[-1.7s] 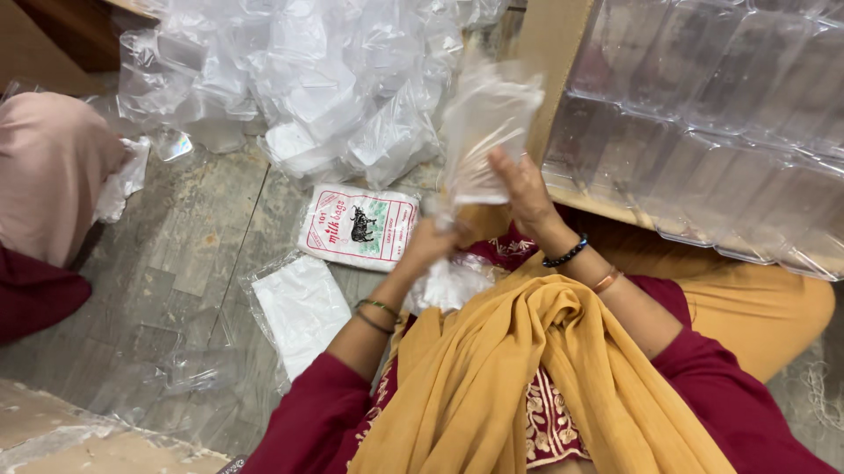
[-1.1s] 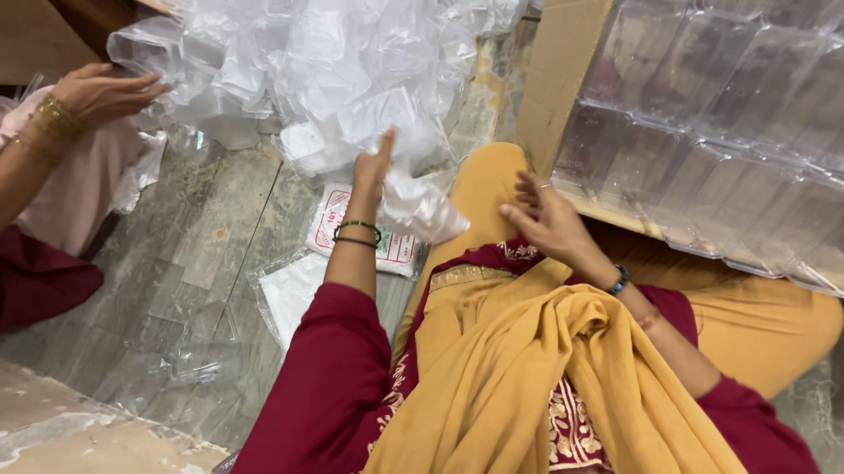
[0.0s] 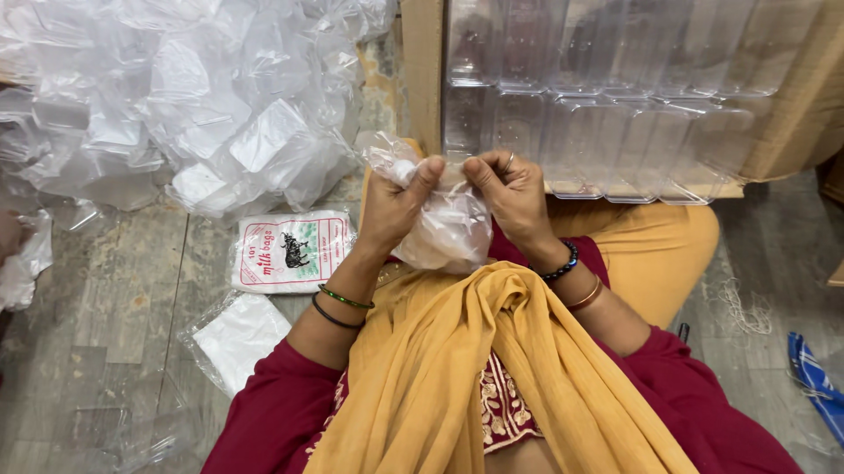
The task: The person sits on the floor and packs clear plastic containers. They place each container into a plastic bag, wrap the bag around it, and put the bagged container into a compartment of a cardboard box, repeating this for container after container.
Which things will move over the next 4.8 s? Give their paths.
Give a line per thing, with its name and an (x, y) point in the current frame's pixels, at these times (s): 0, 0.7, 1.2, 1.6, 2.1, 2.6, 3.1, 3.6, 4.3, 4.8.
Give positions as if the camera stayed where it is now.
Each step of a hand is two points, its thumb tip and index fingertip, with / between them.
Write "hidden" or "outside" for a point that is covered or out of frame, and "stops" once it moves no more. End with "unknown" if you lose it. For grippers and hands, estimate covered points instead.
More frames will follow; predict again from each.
bunch of thin clear plastic bags: (438, 217) (449, 245) (529, 204) (416, 269) (426, 272) (301, 212) (348, 201) (422, 186) (458, 218) (452, 236)
clear plastic container in a bag: hidden hidden (557, 147) (403, 233) (398, 234) (276, 146) (236, 114) stops
left hand: (439, 162)/(434, 179) (436, 180)/(451, 187) (525, 119)/(533, 127) (384, 199)/(393, 200) (391, 215)/(414, 211) (233, 150)/(251, 152) (301, 148)/(312, 135) (409, 138)/(418, 134) (464, 162)/(457, 162) (465, 207)/(480, 205)
right hand: (473, 165)/(468, 168) (538, 180)/(532, 187) (596, 119)/(593, 137) (433, 197)/(433, 214) (438, 181)/(439, 195) (425, 188)/(436, 188) (409, 204)/(411, 158) (447, 178)/(454, 164) (495, 163)/(490, 162) (548, 183)/(544, 193)

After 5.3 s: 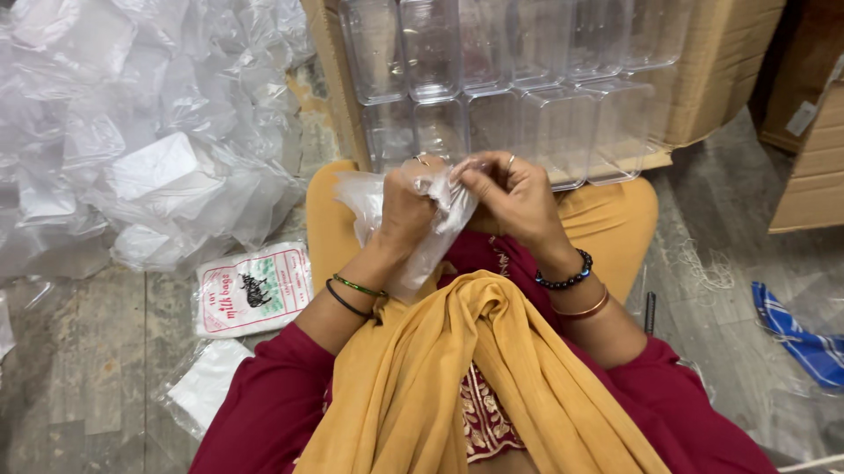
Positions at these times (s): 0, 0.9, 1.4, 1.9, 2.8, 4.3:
bunch of thin clear plastic bags: (419, 224) (508, 213) (367, 291) (342, 321) (278, 241) (423, 243)
clear plastic container in a bag: hidden (533, 140) (346, 244) (336, 250) (128, 308) (128, 308)
left hand: (465, 168)/(450, 179) (537, 124)/(541, 127) (328, 230)/(346, 221) (290, 248)/(305, 234) (205, 225)/(221, 203) (414, 185)/(425, 194)
right hand: (475, 175)/(469, 163) (582, 103)/(584, 100) (381, 217)/(376, 231) (343, 212)/(351, 209) (334, 233)/(332, 209) (516, 178)/(514, 176)

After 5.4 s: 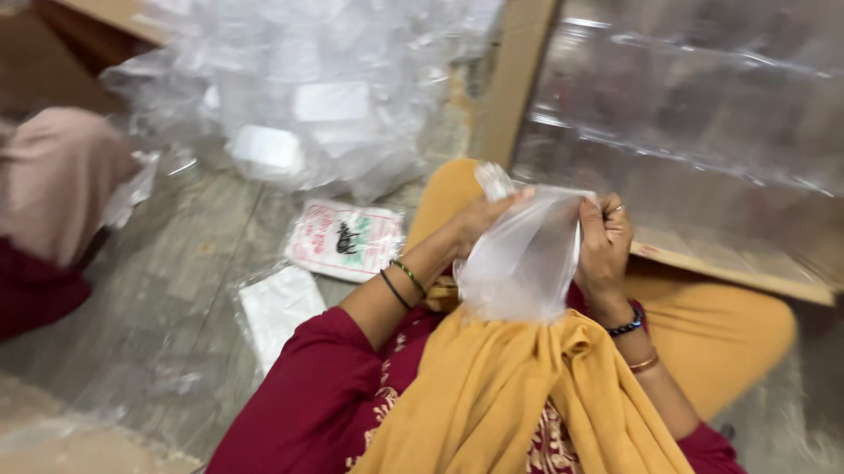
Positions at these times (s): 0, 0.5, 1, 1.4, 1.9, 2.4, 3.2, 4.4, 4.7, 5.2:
bunch of thin clear plastic bags: (501, 283) (318, 223) (342, 268) (352, 246) (346, 245) (347, 212) (361, 135) (420, 260) (426, 256) (412, 250)
clear plastic container in a bag: (331, 104) (331, 104) (331, 104) (331, 104) (365, 121) (359, 82) outside hidden hidden hidden
clear plastic container in a bag: (527, 240) (294, 151) (295, 166) (293, 165) (299, 161) (299, 126) (303, 45) hidden hidden hidden
left hand: (520, 201)/(528, 210) (265, 168)/(267, 147) (292, 212)/(310, 216) (283, 187)/(309, 205) (276, 180)/(306, 195) (288, 136)/(306, 155) (294, 54)/(316, 89) (483, 236)/(488, 234) (511, 276)/(511, 262) (502, 270)/(495, 230)
right hand: (587, 198)/(584, 219) (489, 222)/(498, 226) (472, 248)/(481, 249) (407, 204)/(411, 150) (403, 150)/(437, 175) (390, 108)/(428, 145) (392, 16)/(428, 66) (649, 305)/(665, 309) (582, 312)/(623, 311) (709, 308)/(730, 334)

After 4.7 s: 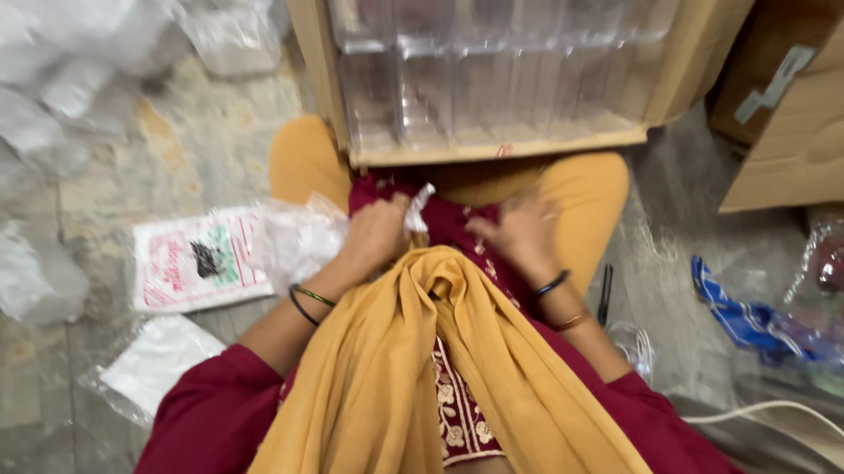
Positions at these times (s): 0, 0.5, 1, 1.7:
bunch of thin clear plastic bags: (310, 241) (293, 241) (317, 226) (282, 234)
left hand: (403, 223)/(398, 210) (393, 221)/(369, 184) (364, 171)/(356, 176) (361, 208)/(345, 202)
right hand: (478, 226)/(510, 210) (571, 182)/(592, 197) (473, 216)/(497, 197) (524, 213)/(554, 179)

